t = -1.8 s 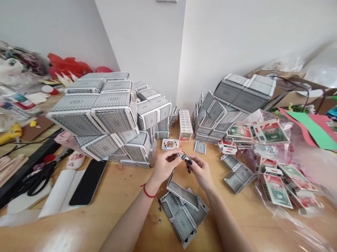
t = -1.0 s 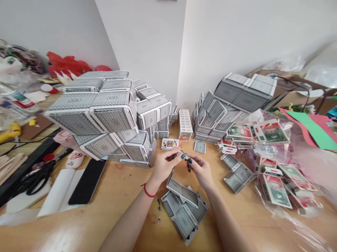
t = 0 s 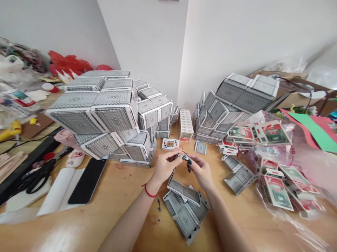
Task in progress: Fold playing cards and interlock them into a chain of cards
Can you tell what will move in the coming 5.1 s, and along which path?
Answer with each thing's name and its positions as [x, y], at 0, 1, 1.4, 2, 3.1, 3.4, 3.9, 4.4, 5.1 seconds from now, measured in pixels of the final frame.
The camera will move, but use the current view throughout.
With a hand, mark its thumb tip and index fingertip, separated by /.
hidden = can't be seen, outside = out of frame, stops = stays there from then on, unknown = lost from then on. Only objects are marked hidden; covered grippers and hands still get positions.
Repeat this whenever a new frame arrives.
chain of interlocked playing cards: [174, 185] [174, 186] [174, 187] [175, 187] [174, 189] [168, 188] [162, 182] [160, 184] [161, 185]
folded grey-backed playing card: [186, 158] [186, 159] [186, 160] [185, 163] [185, 159] [182, 161] [175, 154] stops
face playing card: [171, 143] [171, 143] [171, 143] [171, 143] [171, 143] [171, 143] [171, 143] [170, 144] [182, 143]
left hand: [182, 158]/[185, 155] [183, 160]/[187, 157] [184, 161]/[188, 156] [189, 166]/[194, 157] [181, 163]/[187, 156] [179, 163]/[188, 158] [169, 159]/[176, 150] [167, 156]/[173, 151] [168, 162]/[170, 151]
right hand: [189, 161]/[187, 156] [188, 162]/[186, 156] [188, 163]/[185, 157] [188, 162]/[184, 158] [188, 160]/[184, 158] [186, 162]/[181, 160] [189, 150]/[186, 149] [178, 150]/[173, 146] [185, 145]/[181, 144]

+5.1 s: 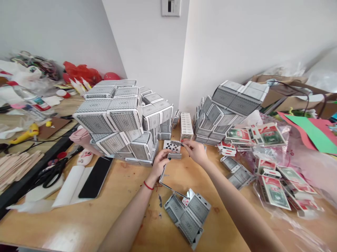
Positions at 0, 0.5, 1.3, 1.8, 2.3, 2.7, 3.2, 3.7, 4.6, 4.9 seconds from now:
chain of interlocked playing cards: [162, 182] [163, 181] [166, 183] [166, 183] [166, 183] [167, 183] [167, 184] [168, 183] [169, 185] [170, 186]
face playing card: [182, 143] [191, 155] [190, 157] [187, 160] [187, 161] [187, 161] [186, 160] stops
left hand: [169, 161]/[171, 151] [170, 159]/[176, 150] [170, 157]/[174, 155] [170, 157]/[175, 154] [174, 156]/[177, 156] [174, 155]/[177, 156] [173, 155]/[176, 156] [174, 154]/[175, 156] [175, 158]/[179, 155] [175, 159]/[178, 157]
right hand: [185, 146]/[181, 145] [197, 157]/[200, 148] [197, 160]/[196, 159] [197, 162]/[192, 160] [198, 164]/[188, 160] [197, 164]/[187, 159] [195, 162]/[186, 159] [191, 162]/[183, 159] [189, 163]/[182, 161] [191, 162]/[183, 160]

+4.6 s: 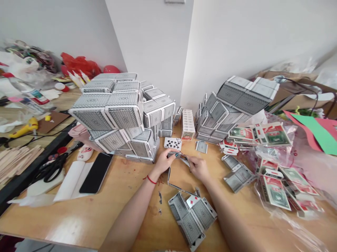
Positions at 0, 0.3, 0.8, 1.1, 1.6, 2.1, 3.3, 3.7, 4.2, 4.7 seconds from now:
face playing card: [184, 160] [185, 160] [185, 160] [186, 160] [185, 161] [184, 161] [184, 154] [188, 157] stops
left hand: [176, 156]/[180, 153] [176, 157]/[179, 155] [176, 162]/[183, 155] [172, 160]/[181, 157] [172, 158]/[181, 155] [171, 157]/[181, 155] [175, 153]/[181, 152] [176, 153]/[181, 155] [174, 152]/[180, 154] [174, 152]/[179, 153]
right hand: [189, 161]/[183, 159] [192, 160]/[184, 158] [192, 159]/[185, 157] [192, 159]/[185, 158] [188, 160]/[182, 158] [189, 160]/[183, 158] [192, 155]/[189, 152] [190, 159]/[186, 157] [197, 158]/[192, 156] [193, 158]/[188, 157]

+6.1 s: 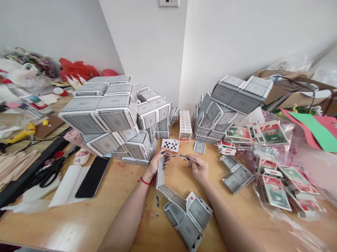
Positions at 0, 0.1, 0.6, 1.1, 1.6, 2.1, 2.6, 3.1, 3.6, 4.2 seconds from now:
chain of interlocked playing cards: [161, 186] [161, 186] [164, 187] [165, 188] [166, 188] [168, 187] [167, 187] [168, 188] stops
face playing card: [187, 158] [187, 158] [185, 159] [184, 159] [184, 160] [184, 159] [184, 159] [181, 159] [179, 159] [183, 156]
left hand: [165, 154]/[172, 152] [165, 154]/[171, 153] [168, 156]/[174, 155] [169, 155]/[176, 156] [171, 155]/[177, 157] [171, 155]/[175, 156] [172, 156]/[177, 156] [173, 155]/[178, 155] [173, 155]/[178, 156] [176, 159]/[180, 158]
right hand: [191, 161]/[185, 158] [191, 161]/[184, 159] [193, 163]/[183, 159] [193, 164]/[183, 159] [191, 163]/[182, 161] [191, 162]/[181, 159] [192, 162]/[182, 159] [189, 164]/[179, 160] [185, 162]/[178, 161] [184, 161]/[182, 156]

